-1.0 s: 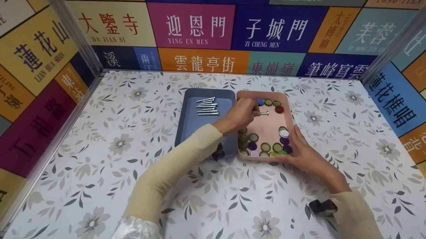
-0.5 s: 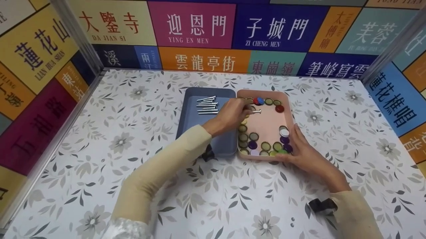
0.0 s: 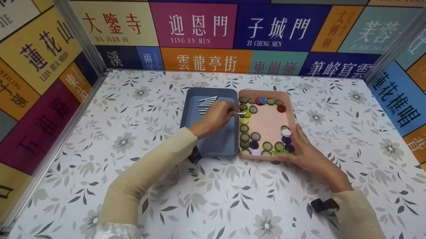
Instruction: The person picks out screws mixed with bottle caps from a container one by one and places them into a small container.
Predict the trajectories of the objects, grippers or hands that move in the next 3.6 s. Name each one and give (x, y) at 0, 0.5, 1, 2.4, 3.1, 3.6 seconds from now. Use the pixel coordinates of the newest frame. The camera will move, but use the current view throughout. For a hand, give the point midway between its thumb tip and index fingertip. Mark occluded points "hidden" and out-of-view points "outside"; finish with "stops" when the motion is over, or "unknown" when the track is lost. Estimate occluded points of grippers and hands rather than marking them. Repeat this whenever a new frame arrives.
silver screw: (240, 114) (223, 110) (212, 111) (213, 112) stops
left hand: (241, 111) (225, 107) (217, 106) (216, 106) (215, 111) (210, 105)

